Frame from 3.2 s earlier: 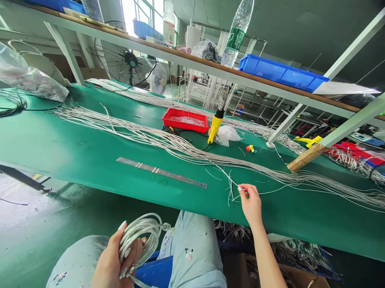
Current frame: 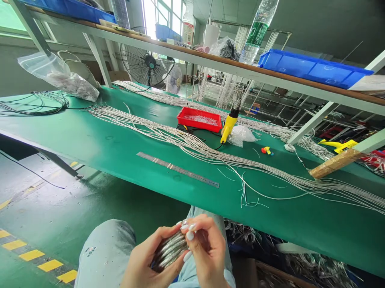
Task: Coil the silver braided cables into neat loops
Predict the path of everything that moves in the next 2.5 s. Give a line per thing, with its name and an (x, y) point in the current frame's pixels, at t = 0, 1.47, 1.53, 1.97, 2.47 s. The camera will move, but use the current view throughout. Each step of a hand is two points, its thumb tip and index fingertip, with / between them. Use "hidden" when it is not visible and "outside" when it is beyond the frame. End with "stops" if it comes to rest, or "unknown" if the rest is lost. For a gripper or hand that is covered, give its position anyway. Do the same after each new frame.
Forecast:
coiled silver braided cable: (170, 250) (163, 266) (163, 266) (175, 244) (171, 262)
white twist tie: (183, 230) (184, 256) (184, 256) (189, 239) (181, 252)
right hand: (190, 233)/(191, 234) (198, 260)/(189, 269) (197, 257)/(190, 268) (198, 235)/(197, 242) (190, 257)/(182, 245)

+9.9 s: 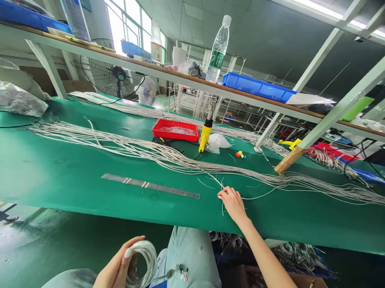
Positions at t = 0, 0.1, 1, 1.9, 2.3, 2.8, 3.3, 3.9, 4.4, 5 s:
coiled silver braided cable: hidden hidden (154, 268) (125, 280) outside outside outside outside (144, 260) (138, 272)
white twist tie: hidden hidden hidden hidden hidden hidden hidden hidden (144, 287) outside
white twist tie: (218, 183) (218, 182) (161, 245) (121, 241) (107, 267) (104, 274) (90, 251) (100, 245) (110, 258) (123, 275)
right hand: (220, 194)/(218, 197) (220, 191)/(219, 194) (162, 246)/(161, 247) outside/(135, 276) outside outside outside outside/(126, 272) (154, 244)/(150, 262) (145, 259)/(139, 262)

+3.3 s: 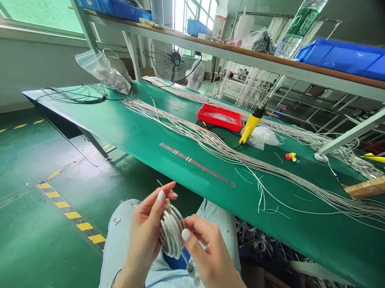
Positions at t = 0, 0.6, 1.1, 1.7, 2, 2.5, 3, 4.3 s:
coiled silver braided cable: (171, 230) (176, 219) (188, 210) (185, 216) (183, 219) (188, 232) (180, 223) (182, 223)
white twist tie: hidden hidden (187, 227) (183, 233) (183, 237) hidden hidden hidden
white twist tie: (161, 186) (164, 186) (170, 197) (177, 212) (181, 209) (197, 217) (196, 240) (196, 214)
left hand: (167, 194)/(170, 186) (162, 184)/(175, 184) unknown
right hand: (181, 233)/(174, 246) (177, 232)/(177, 211) (196, 203)/(191, 214) (190, 210)/(184, 210) (189, 214)/(184, 204) (199, 203)/(198, 206) (205, 242)/(207, 236) (191, 223)/(193, 220)

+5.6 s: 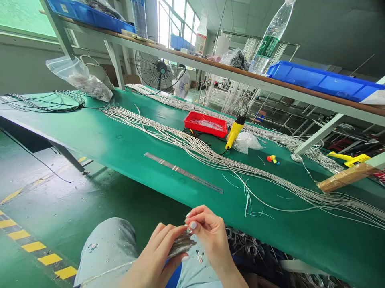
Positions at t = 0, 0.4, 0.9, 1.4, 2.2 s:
coiled silver braided cable: (179, 244) (176, 244) (175, 256) (178, 250) (173, 251)
white twist tie: (189, 231) (185, 234) (184, 243) (184, 246) (180, 247)
left hand: (187, 251)/(190, 232) (184, 247)/(187, 235) (184, 250)/(188, 246) (180, 252)/(184, 239) (172, 250)/(180, 247)
right hand: (187, 224)/(185, 228) (188, 227)/(184, 229) (192, 241)/(186, 242) (191, 243)/(189, 248) (184, 250)/(185, 247)

